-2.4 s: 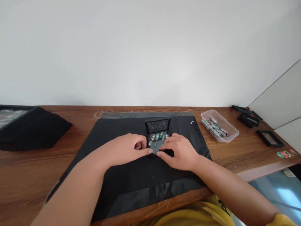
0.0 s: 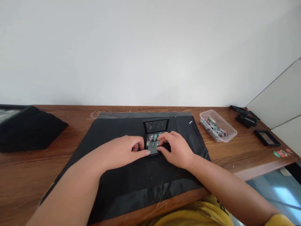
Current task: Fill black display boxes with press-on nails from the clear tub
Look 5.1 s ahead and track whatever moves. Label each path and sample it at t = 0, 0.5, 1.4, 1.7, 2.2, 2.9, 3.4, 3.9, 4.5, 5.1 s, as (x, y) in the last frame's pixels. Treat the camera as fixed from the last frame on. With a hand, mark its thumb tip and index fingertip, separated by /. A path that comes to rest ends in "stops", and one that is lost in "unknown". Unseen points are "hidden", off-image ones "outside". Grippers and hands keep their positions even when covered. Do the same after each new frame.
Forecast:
green press-on nail: hidden hidden (218, 123) (201, 126) (167, 139) (165, 145) stops
left hand: (150, 151)/(138, 154) (148, 147)/(135, 152) (148, 146)/(137, 150) (147, 148)/(139, 148) (148, 147)/(138, 150) (146, 149)/(138, 147) (147, 150)/(138, 147) (147, 152)/(139, 149) (148, 150)/(135, 152) (151, 150)/(137, 153)
right hand: (158, 148)/(156, 142) (203, 113)/(203, 110) (218, 124)/(219, 127) (201, 125)/(203, 128) (165, 139)/(167, 142) (165, 146)/(169, 149) (166, 148)/(163, 148) (165, 150)/(166, 147) (169, 145)/(164, 150) (165, 147)/(165, 150)

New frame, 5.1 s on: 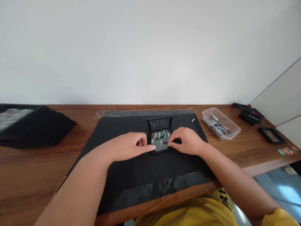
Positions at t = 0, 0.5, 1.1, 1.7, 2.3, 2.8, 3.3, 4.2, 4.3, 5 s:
green press-on nail: (167, 144) (166, 140) (168, 135) (166, 141) (165, 143) stops
left hand: (155, 147)/(141, 149) (153, 150)/(141, 149) (147, 150)/(140, 144) (150, 152)/(140, 147) (152, 146)/(143, 145) (149, 143)/(150, 140) (151, 143)/(151, 141) (151, 144)/(149, 141) (151, 145)/(149, 142) (152, 142)/(150, 141)
right hand: (168, 144)/(168, 147) (168, 142)/(165, 143) (168, 136)/(169, 140) (166, 138)/(166, 143) (169, 137)/(166, 135) (169, 138)/(163, 134) (167, 138)/(163, 133) (168, 138)/(163, 133) (168, 139)/(163, 133) (216, 117)/(213, 115)

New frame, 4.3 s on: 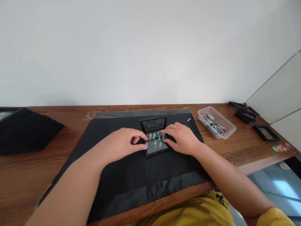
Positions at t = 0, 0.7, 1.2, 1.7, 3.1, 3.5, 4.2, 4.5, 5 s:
pink press-on nail: hidden hidden hidden (214, 114) (166, 140) (166, 142) hidden hidden hidden
right hand: (163, 139)/(159, 133) (213, 116)/(209, 114) (212, 124)/(208, 124) (214, 116)/(212, 117) (168, 142)/(163, 138) (171, 141)/(166, 137) (163, 139)/(160, 139) (157, 141)/(155, 139) (156, 142)/(159, 141)

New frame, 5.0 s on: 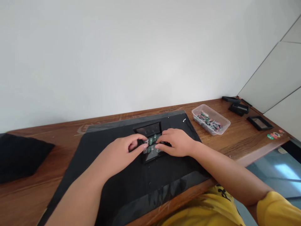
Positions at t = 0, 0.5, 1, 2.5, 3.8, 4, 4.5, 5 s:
left hand: (146, 143)/(145, 142) (157, 142)/(158, 138) (159, 142)/(156, 136) (149, 137)/(153, 134) (140, 136)/(142, 138) (139, 138)/(140, 140) (150, 138)/(152, 131) (151, 136)/(153, 133)
right hand: (153, 147)/(156, 145) (156, 145)/(159, 145) (154, 143)/(161, 145) (158, 141)/(154, 139) (162, 137)/(158, 136) (161, 139)/(162, 140) (157, 141)/(161, 141) (158, 144)/(159, 140)

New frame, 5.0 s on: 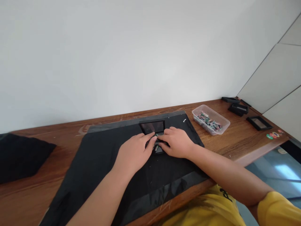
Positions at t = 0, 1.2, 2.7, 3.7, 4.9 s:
left hand: (152, 136)/(153, 133) (145, 131)/(146, 132) (147, 133)/(147, 134) (145, 131)/(143, 129) (140, 128)/(139, 133)
right hand: (159, 144)/(159, 140) (160, 145)/(164, 139) (164, 143)/(163, 143) (168, 133)/(167, 134) (162, 133)/(164, 137)

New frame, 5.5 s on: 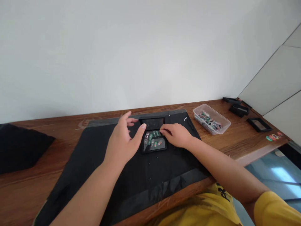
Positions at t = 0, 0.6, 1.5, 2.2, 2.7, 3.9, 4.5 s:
left hand: (143, 124)/(132, 111) (143, 124)/(141, 115) (141, 125)/(141, 117) (145, 132)/(144, 132) (151, 145)/(153, 133) (149, 153)/(148, 124) (148, 144)/(149, 129)
right hand: (162, 131)/(160, 134) (165, 135)/(160, 131) (162, 134)/(158, 132) (163, 126)/(161, 124) (162, 154)/(168, 144) (166, 151)/(169, 143) (166, 142)/(171, 137)

